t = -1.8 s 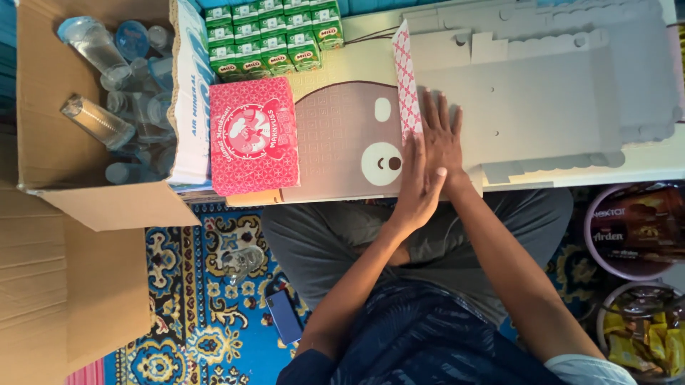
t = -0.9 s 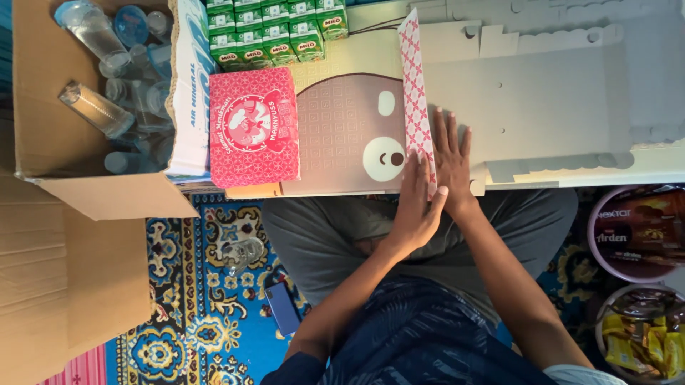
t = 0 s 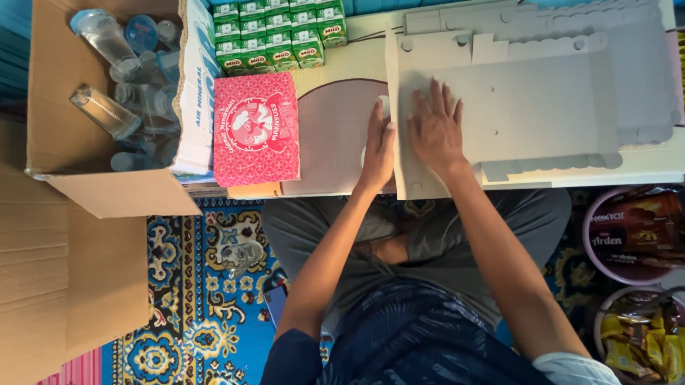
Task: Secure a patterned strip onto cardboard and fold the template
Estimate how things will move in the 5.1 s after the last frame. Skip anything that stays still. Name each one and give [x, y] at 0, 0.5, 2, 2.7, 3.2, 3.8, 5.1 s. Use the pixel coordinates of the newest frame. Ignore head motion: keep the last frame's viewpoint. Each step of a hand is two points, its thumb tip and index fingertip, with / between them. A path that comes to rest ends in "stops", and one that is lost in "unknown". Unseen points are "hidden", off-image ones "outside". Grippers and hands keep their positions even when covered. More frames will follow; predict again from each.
flat cardboard box template with pink patterned underside: [505, 111] [503, 106] [500, 106] [499, 104] [501, 103] [501, 102] [495, 100]
left hand: [390, 124]/[376, 101] [430, 115]/[421, 84] [428, 91]/[406, 65] [431, 90]/[412, 63] [398, 94]/[384, 73] [413, 93]/[401, 68] [399, 126]/[387, 101]
right hand: [409, 120]/[416, 93] [411, 113]/[411, 80] [402, 104]/[401, 68] [407, 105]/[405, 70] [405, 97]/[402, 64] [404, 98]/[404, 66] [400, 119]/[401, 91]

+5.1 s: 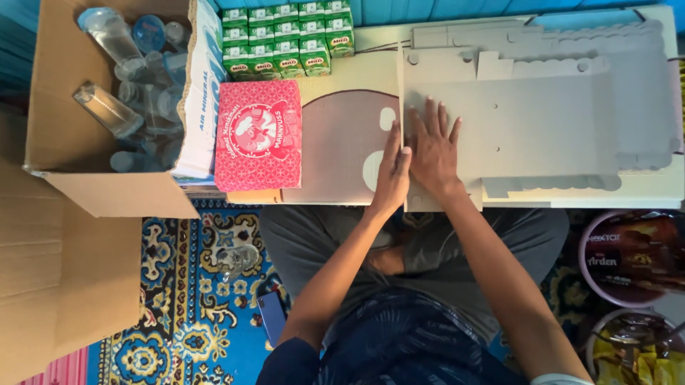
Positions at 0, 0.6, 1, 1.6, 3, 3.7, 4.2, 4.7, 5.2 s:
left hand: [410, 148]/[398, 121] [423, 154]/[410, 124] [422, 156]/[409, 124] [430, 175]/[417, 143] [432, 172]/[419, 142] [411, 131]/[400, 102] [417, 133]/[404, 102] [421, 122]/[405, 90] [415, 103]/[394, 75]
right hand: [409, 138]/[411, 110] [407, 147]/[408, 114] [404, 145]/[408, 112] [411, 163]/[412, 131] [420, 163]/[417, 130] [408, 114]/[409, 85] [407, 114]/[410, 85] [410, 103]/[414, 73] [403, 89]/[404, 61]

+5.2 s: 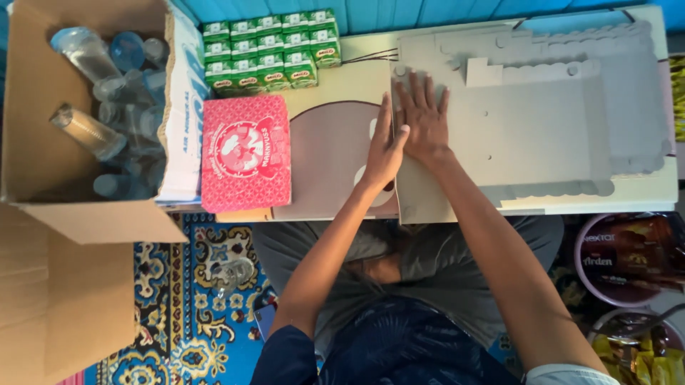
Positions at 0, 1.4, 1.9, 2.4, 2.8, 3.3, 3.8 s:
flat cardboard box template with pink patterned underside: [499, 135] [503, 139] [492, 152] [484, 163] [487, 168] [497, 152] [482, 135]
left hand: [408, 125]/[386, 95] [386, 151]/[373, 123] [376, 195]/[366, 163] [380, 220]/[368, 196] [386, 228]/[370, 202] [411, 248]/[387, 220] [419, 254]/[414, 231]
right hand: [396, 108]/[396, 78] [405, 109]/[402, 80] [510, 124]/[510, 102] [602, 197]/[611, 186] [607, 200]/[645, 180] [644, 138]/[674, 120] [604, 104]/[638, 85]

